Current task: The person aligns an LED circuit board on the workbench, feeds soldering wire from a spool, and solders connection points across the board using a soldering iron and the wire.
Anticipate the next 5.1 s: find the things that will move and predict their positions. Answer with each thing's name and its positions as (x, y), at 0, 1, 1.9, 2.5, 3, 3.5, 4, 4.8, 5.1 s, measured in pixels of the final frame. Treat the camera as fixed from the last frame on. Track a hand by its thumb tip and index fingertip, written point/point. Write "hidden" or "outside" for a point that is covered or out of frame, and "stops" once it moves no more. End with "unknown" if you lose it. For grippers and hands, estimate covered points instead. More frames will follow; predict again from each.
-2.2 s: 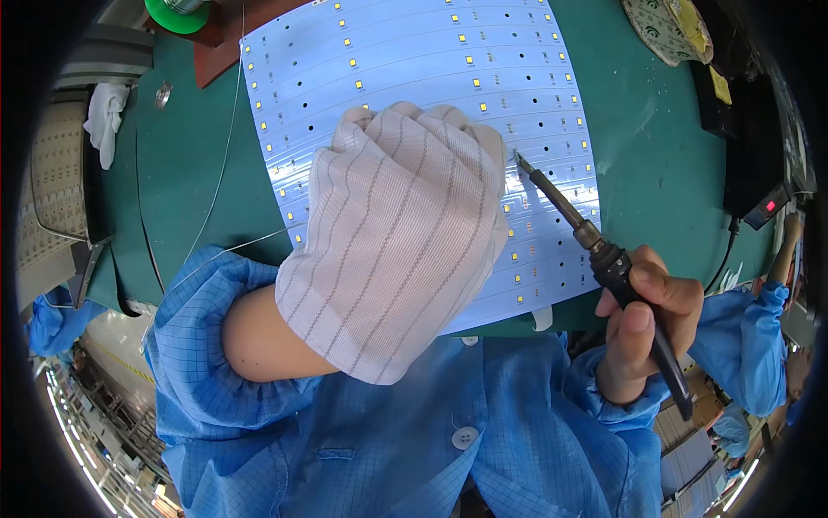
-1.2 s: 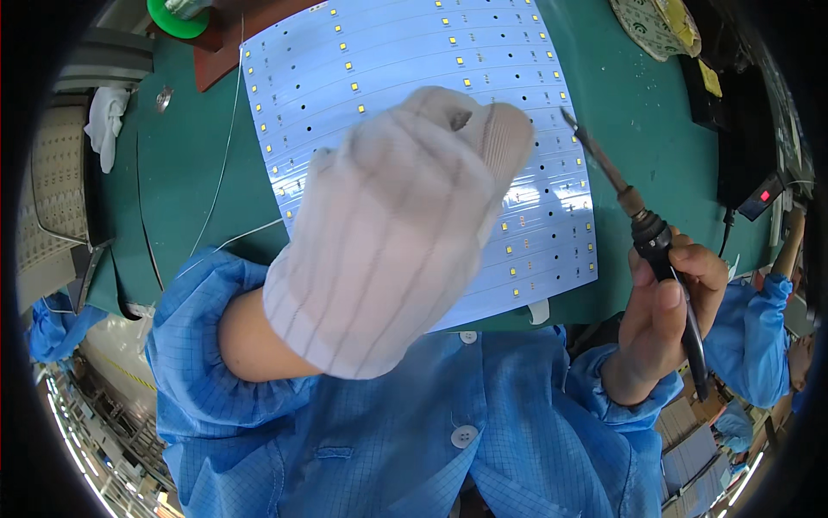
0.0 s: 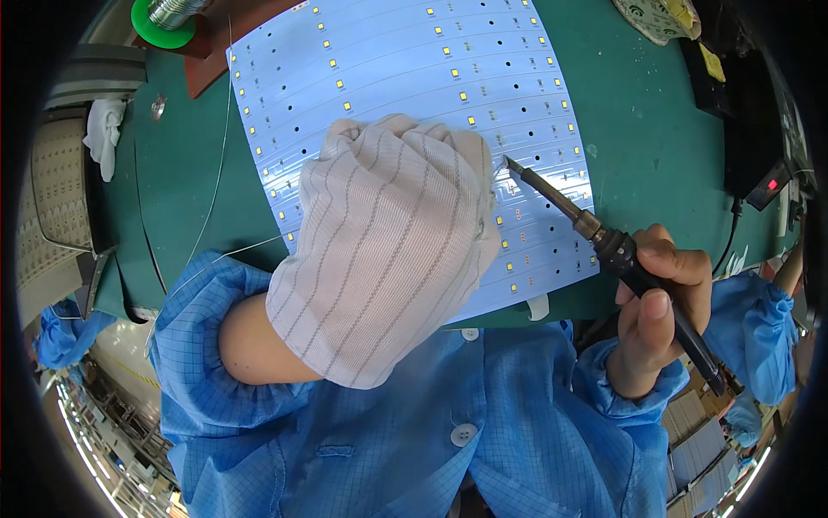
black soldering iron: (616, 251) (577, 299) (727, 151) (634, 272) (576, 295) (562, 302) (623, 247) (658, 229) (682, 232)
thin silver solder wire: (264, 242) (265, 243) (269, 245) (257, 249) (263, 248) (263, 247) (253, 257) (260, 250) (239, 242)
left hand: (436, 201)/(440, 180) (431, 212)/(427, 181) (434, 204)/(446, 177) (452, 204)/(442, 186) (445, 208)/(442, 188) (435, 212)/(440, 182) (432, 208)/(438, 181) (434, 205)/(439, 177) (459, 205)/(476, 185)
right hand: (652, 302)/(649, 256) (566, 363)/(606, 316) (708, 215)/(725, 172) (665, 339)/(674, 284) (567, 364)/(589, 320) (544, 366)/(578, 326) (667, 291)/(662, 252) (688, 302)/(685, 251) (688, 351)/(678, 281)

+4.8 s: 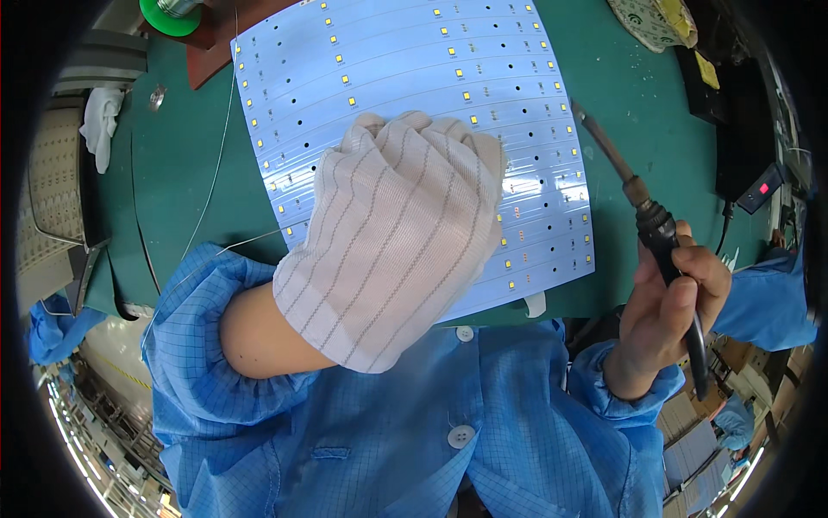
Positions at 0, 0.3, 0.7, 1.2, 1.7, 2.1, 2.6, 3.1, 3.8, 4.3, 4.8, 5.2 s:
black soldering iron: (655, 225) (678, 227) (632, 276) (643, 273) (648, 251) (653, 252) (635, 289) (630, 280) (639, 282) (612, 270) (612, 263) (612, 263)
thin silver solder wire: (263, 236) (244, 223) (277, 317) (265, 293) (268, 279) (268, 275) (266, 307) (280, 338) (258, 286) (267, 282) stops
left hand: (438, 198)/(445, 170) (466, 196)/(483, 177) (513, 338)/(513, 320) (566, 344)/(562, 328) (550, 321)/(541, 298) (535, 327)/(526, 314) (512, 366)/(502, 358) (454, 344)/(482, 326) (442, 252)/(448, 217) (434, 246)/(448, 201) (438, 244)/(448, 196) (446, 234)/(441, 191)
right hand: (684, 294)/(680, 247) (686, 340)/(675, 274) (561, 341)/(619, 343) (606, 323)/(633, 310) (615, 298)/(643, 293) (617, 303)/(648, 297) (607, 336)/(634, 330) (593, 330)/(618, 330) (656, 329)/(667, 286) (621, 316)/(644, 278) (624, 313)/(642, 270) (626, 312)/(642, 269)

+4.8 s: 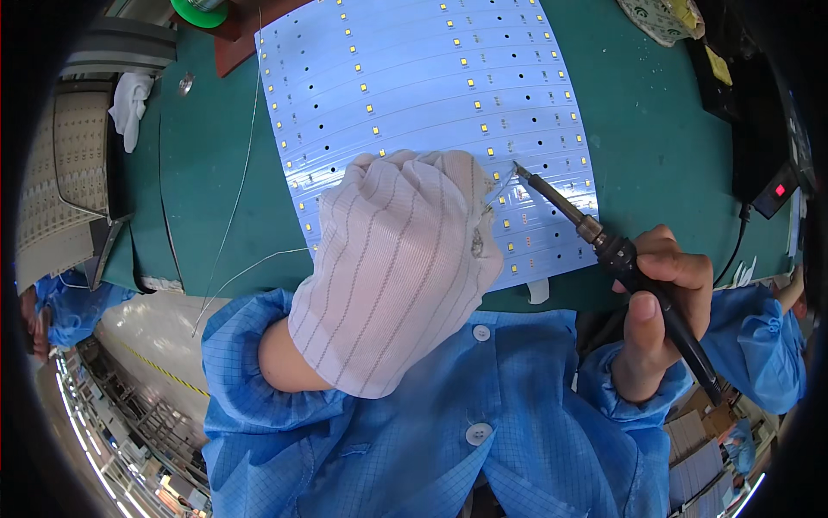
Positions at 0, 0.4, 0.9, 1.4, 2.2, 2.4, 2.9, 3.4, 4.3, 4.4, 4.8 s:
black soldering iron: (616, 254) (617, 254) (589, 288) (587, 297) (618, 283) (615, 283) (617, 276) (594, 304) (632, 269) (636, 267) (736, 185)
thin silver solder wire: (278, 253) (281, 252) (279, 254) (285, 248) (287, 266) (289, 265) (290, 261) (285, 271) (292, 261) (288, 262) (298, 262)
left hand: (444, 230)/(454, 182) (452, 220)/(446, 177) (443, 220)/(448, 181) (443, 222)/(451, 184) (459, 237)/(463, 203) (461, 233)/(461, 197) (459, 226)/(454, 197) (452, 229)/(455, 205) (455, 229)/(458, 209) (455, 227)/(460, 207) (468, 227)/(480, 212)
right hand: (627, 305)/(648, 263) (629, 305)/(648, 262) (572, 340)/(620, 306) (560, 345)/(609, 319) (628, 333)/(651, 294) (622, 331)/(648, 293) (628, 322)/(649, 287) (588, 346)/(625, 317) (620, 327)/(660, 297) (632, 318)/(669, 286) (707, 127)/(722, 110)

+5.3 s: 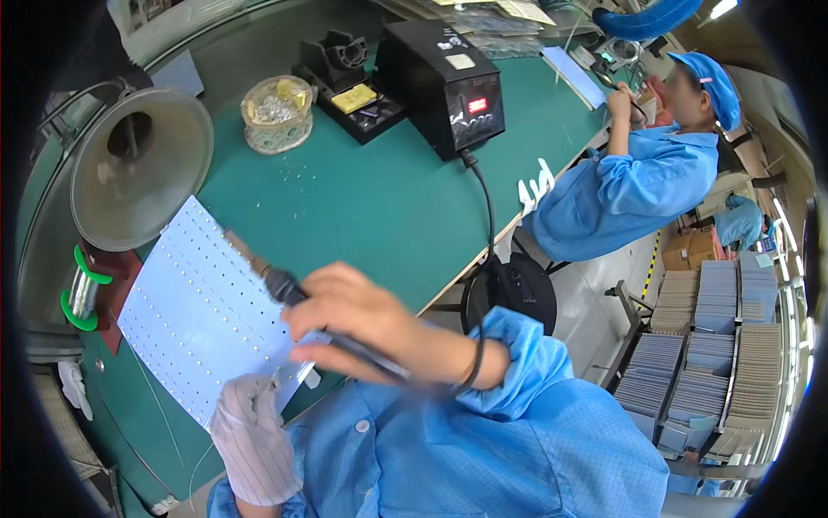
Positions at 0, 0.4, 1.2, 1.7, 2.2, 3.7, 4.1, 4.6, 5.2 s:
black soldering iron: (285, 287) (292, 373) (359, 348) (349, 348) (353, 345) (372, 319) (371, 327) (373, 355) (370, 356)
left hand: (262, 393)/(259, 393) (303, 427)/(302, 408) (280, 395)/(257, 374) (273, 388)/(251, 376) (269, 386)/(253, 376) (277, 400)/(267, 385) (281, 408)/(268, 393) (284, 397)/(238, 359) (287, 397)/(252, 372)
right hand: (299, 350)/(301, 335) (326, 400)/(319, 400) (380, 358)/(380, 330) (371, 360)/(370, 330) (376, 358)/(375, 327) (398, 331)/(396, 298) (399, 337)/(395, 304) (399, 361)/(397, 337) (395, 375)/(395, 338)

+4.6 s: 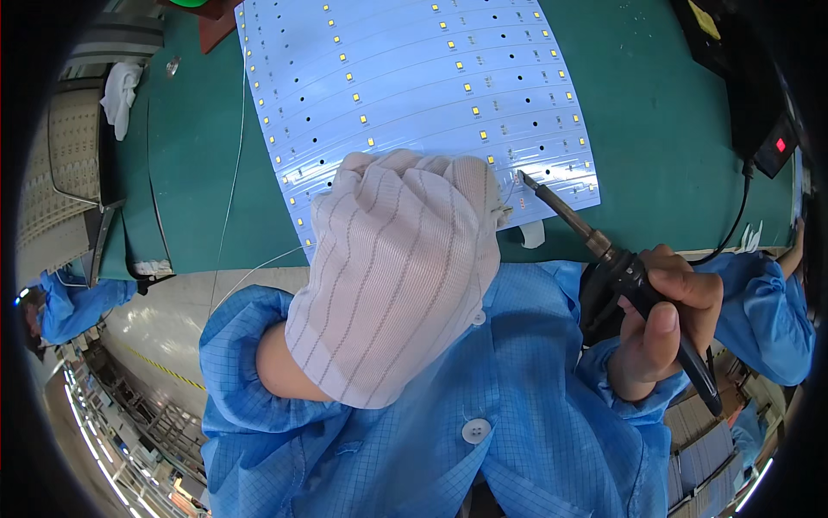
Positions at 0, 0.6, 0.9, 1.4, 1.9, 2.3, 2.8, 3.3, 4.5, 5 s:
black soldering iron: (625, 271) (622, 269) (622, 264) (612, 286) (578, 304) (637, 264) (666, 243) (692, 222) (604, 209) (615, 226)
thin silver solder wire: (278, 256) (280, 254) (282, 256) (283, 260) (279, 264) (279, 267) (283, 267) (278, 267) (269, 313) (285, 288)
left hand: (456, 224)/(482, 131) (454, 225)/(447, 162) (459, 216)/(444, 161) (453, 216)/(450, 166) (450, 220)/(457, 165) (449, 225)/(453, 197) (452, 229)/(457, 194) (458, 228)/(465, 198) (491, 305)/(530, 262) (510, 300)/(534, 273)
right hand: (665, 313)/(661, 277) (644, 320)/(661, 277) (643, 316)/(659, 272) (624, 332)/(648, 293) (578, 360)/(615, 330) (665, 315)/(674, 270) unknown

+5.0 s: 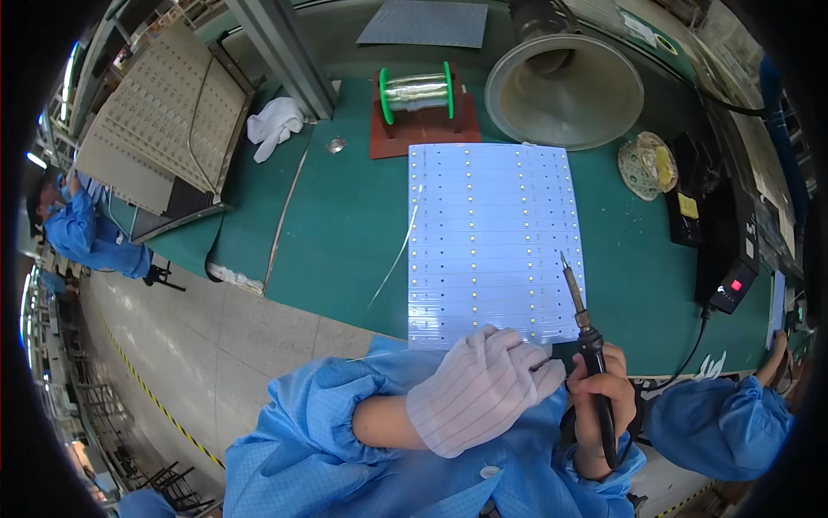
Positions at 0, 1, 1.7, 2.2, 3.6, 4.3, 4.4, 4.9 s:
black soldering iron: (590, 342) (594, 386) (589, 383) (589, 383) (598, 379) (593, 379) (597, 376) (724, 277)
thin silver solder wire: (383, 341) (392, 336) (388, 337) (371, 344) (372, 342) (390, 340) (397, 337) (317, 304)
left hand: (525, 379)/(542, 364) (507, 348)/(504, 341) (498, 355)/(507, 325) (495, 348)/(503, 327) (494, 344)/(500, 326) (500, 336)/(498, 331) (497, 335)/(495, 330) (418, 281)/(420, 273)
right hand: (564, 380)/(582, 382) (615, 419)/(624, 398) (604, 416)/(616, 394) (606, 415)/(617, 395) (622, 407)/(627, 390) (617, 402)/(621, 388) (625, 399)/(627, 384) (723, 301)/(728, 286)

